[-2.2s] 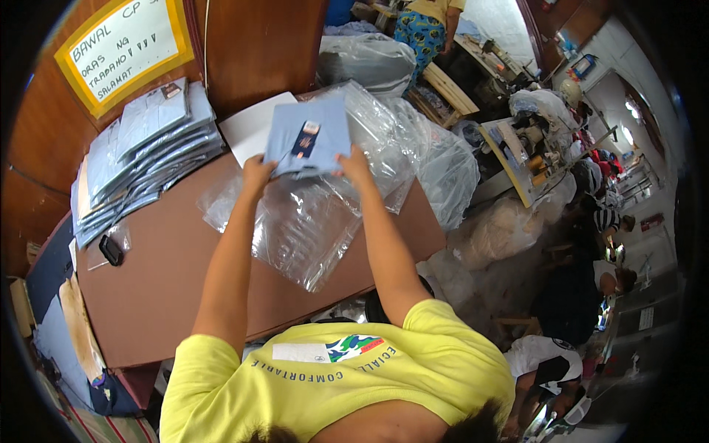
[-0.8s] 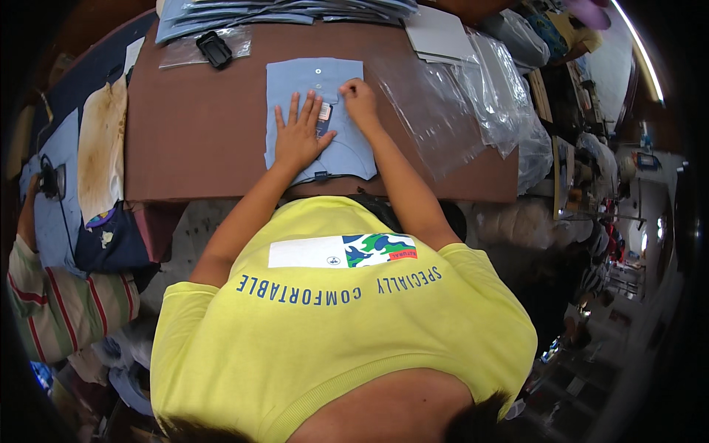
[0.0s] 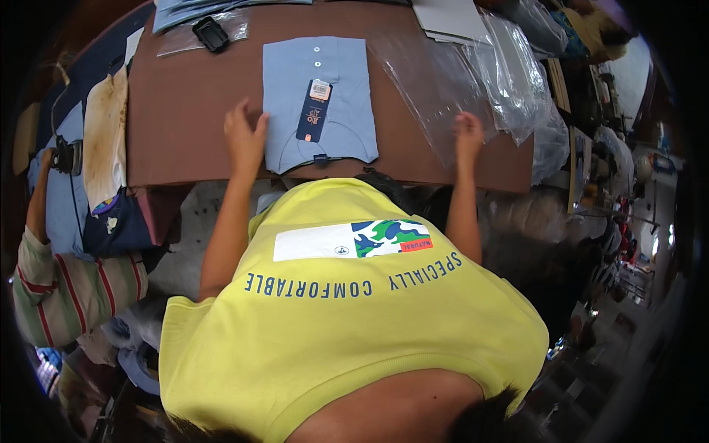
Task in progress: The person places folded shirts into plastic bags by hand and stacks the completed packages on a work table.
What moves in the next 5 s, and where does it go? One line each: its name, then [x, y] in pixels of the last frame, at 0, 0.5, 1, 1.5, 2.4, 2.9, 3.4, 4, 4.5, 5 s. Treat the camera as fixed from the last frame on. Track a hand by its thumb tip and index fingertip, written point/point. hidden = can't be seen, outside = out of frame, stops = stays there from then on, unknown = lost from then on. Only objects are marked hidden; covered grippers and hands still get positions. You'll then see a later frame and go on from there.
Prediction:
clear plastic bag: [432, 94] [432, 94] [427, 86] [429, 86] [451, 95] [511, 108] [558, 122] [545, 159] [461, 94] [334, 39]
clear plastic bag: hidden hidden hidden hidden hidden [439, 100] [442, 99] [433, 97] [454, 100] [454, 100]
left hand: [270, 115]/[251, 100] [264, 118]/[252, 102] [431, 141]/[440, 128] [433, 161]/[440, 144] unknown
right hand: [460, 118]/[462, 114] [393, 117]/[403, 110] [453, 108]/[448, 110] [444, 120]/[448, 113] [494, 135]/[491, 132] [550, 138]/[546, 136] [593, 151]/[591, 148] [574, 168]/[571, 165] [499, 109]/[497, 101] [386, 91]/[393, 73]

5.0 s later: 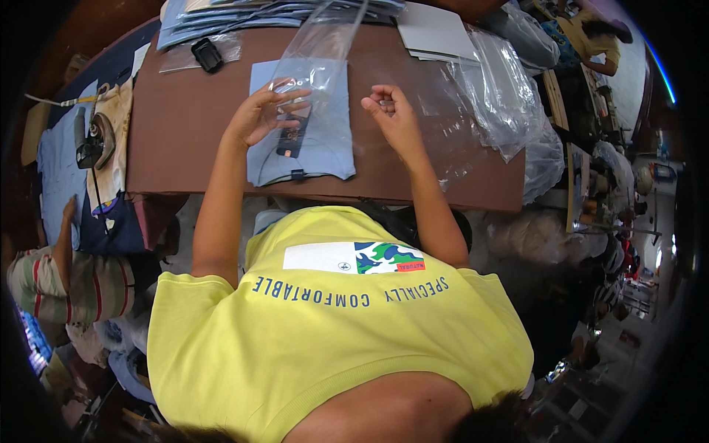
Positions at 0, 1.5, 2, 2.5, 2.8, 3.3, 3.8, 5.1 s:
clear plastic bag: [316, 61] [300, 46] [297, 24] [298, 35] [299, 44] [303, 48] [297, 63] [296, 76]
left hand: [283, 97]/[295, 82] [269, 19]/outside [269, 59]/[258, 52] [254, 74]/[251, 64] [253, 84]/[251, 78] [256, 72]/[257, 72] [254, 106]/[249, 100] [258, 117]/[251, 101]
right hand: [357, 109]/[367, 91] [360, 79]/[365, 60] [342, 63]/[341, 46] [345, 68]/[344, 57] [343, 86]/[347, 68] [339, 95]/[344, 68] [346, 101]/[346, 77] [340, 114]/[342, 110]

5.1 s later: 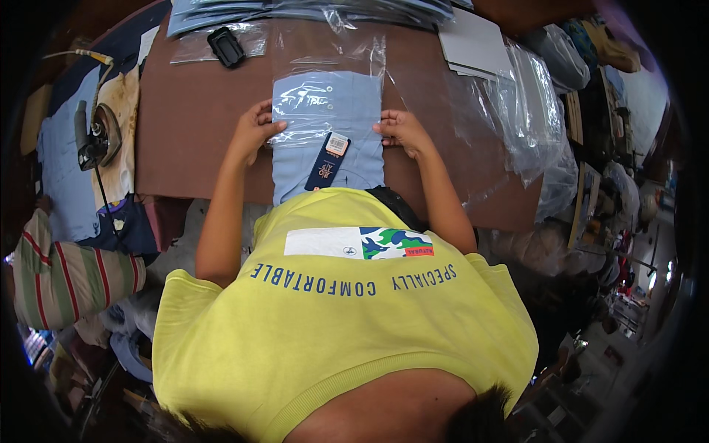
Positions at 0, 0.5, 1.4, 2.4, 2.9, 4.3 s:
folded light blue shirt with tag: [328, 135] [328, 135] [328, 134] [328, 136] [327, 136] [328, 110]
clear plastic bag: [329, 80] [327, 78] [327, 80] [326, 100] stops
left hand: [286, 124]/[277, 102] [302, 154]/[297, 128] [333, 178]/[345, 159] [275, 162]/[275, 152] [284, 118]/[286, 115] [287, 163]/[293, 138]
right hand: [373, 126]/[375, 121] [371, 137]/[377, 116] [359, 106]/[363, 103] [368, 154]/[369, 147] [366, 122]/[366, 116] [366, 161]/[368, 135]

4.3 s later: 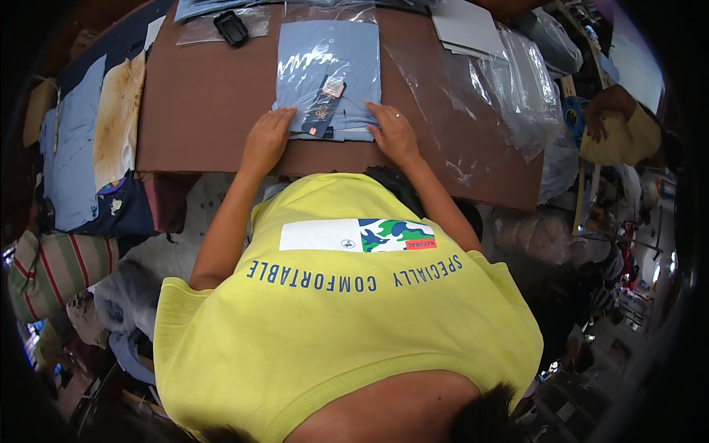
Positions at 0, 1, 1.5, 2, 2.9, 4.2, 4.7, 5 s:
folded light blue shirt with tag: [328, 81] [323, 68] [320, 65] [318, 54] [318, 60] [314, 61] stops
clear plastic bag: [328, 69] [323, 64] [320, 65] [318, 57] [318, 65] [314, 66] [314, 67] [315, 72]
left hand: [288, 134]/[294, 108] [285, 116]/[290, 109] [279, 113]/[283, 106] [281, 99]/[284, 94] [292, 119]/[299, 107] [296, 136]/[301, 128] [295, 138]/[301, 131] [293, 143]/[301, 135]
right hand: [367, 132]/[368, 105] [360, 120]/[356, 111] [359, 119]/[358, 115] [356, 101]/[354, 98] [317, 130]/[312, 130] [318, 102]/[326, 96] [316, 98]/[326, 88] [323, 123]/[333, 98]

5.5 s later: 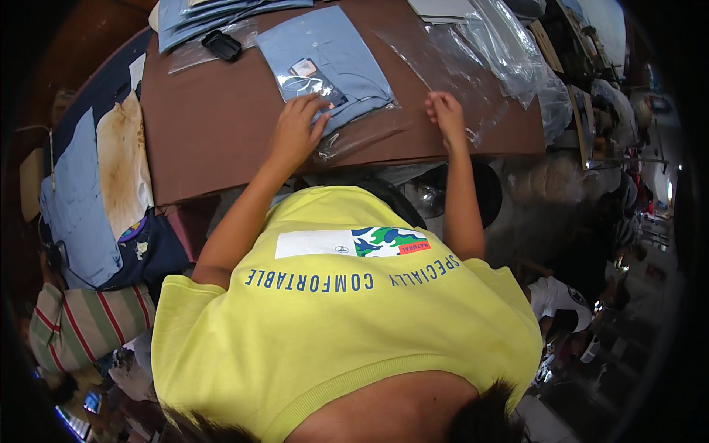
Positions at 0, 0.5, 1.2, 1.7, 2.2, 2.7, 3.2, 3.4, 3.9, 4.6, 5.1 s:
folded light blue shirt with tag: [323, 69] [322, 71] [335, 62] [328, 61] [326, 71] [331, 74] [327, 76] [328, 77] [333, 79] [336, 81] [338, 84]
clear plastic bag: [328, 80] [328, 79] [340, 72] [334, 73] [332, 82] [338, 88] [338, 89] [339, 90] [341, 92] [343, 97] [345, 99]
left hand: [332, 120]/[327, 108] [314, 125]/[307, 107] [302, 133]/[310, 134] [314, 146]/[310, 143] [301, 144]/[290, 130] [361, 104]/[367, 82] [380, 103]/[385, 80] [380, 96]/[383, 70] [351, 111]/[354, 84] unknown
right hand: [428, 96]/[424, 98] [373, 89]/[376, 85] [336, 121]/[319, 100] [328, 103]/[311, 91] [384, 142]/[376, 131] [386, 141]/[385, 135] [394, 158]/[389, 151] [392, 160]/[392, 147] [356, 152]/[354, 148] [330, 163]/[336, 151] [388, 177]/[374, 149]

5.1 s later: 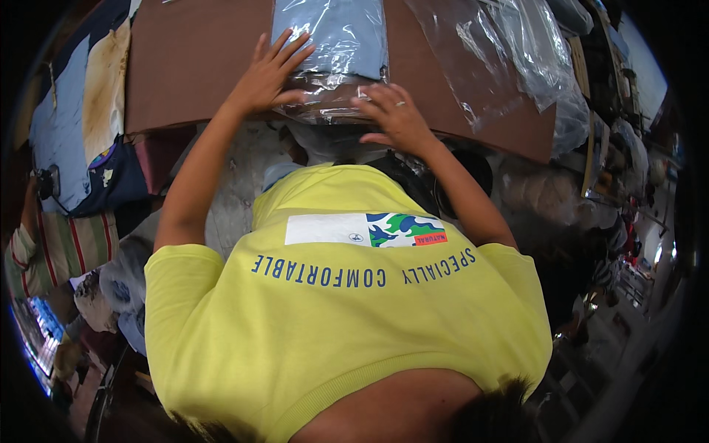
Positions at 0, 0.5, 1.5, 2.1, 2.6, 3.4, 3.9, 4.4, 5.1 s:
folded light blue shirt with tag: [330, 30] [329, 38] [329, 34] [327, 41] [327, 31] [327, 24] [328, 19] [323, 31] [322, 61]
clear plastic bag: [330, 44] [329, 51] [329, 46] [327, 48] [327, 33] [327, 23] [327, 18] [324, 30] [324, 61]
left hand: [309, 94]/[313, 48] [266, 136]/[278, 125] [271, 116]/[288, 95] [271, 110]/[269, 105] [270, 54]/[266, 54] [282, 37]/[266, 45] [282, 32]/[285, 21] [281, 52]/[293, 40] [269, 88]/[270, 81]
right hand: [362, 137]/[352, 103] [391, 139]/[379, 117] [385, 128]/[375, 92] [381, 120]/[364, 103] [382, 66]/[380, 66] [377, 42]/[384, 50] [378, 37]/[382, 25] [379, 48]/[372, 33] [382, 123]/[377, 79]

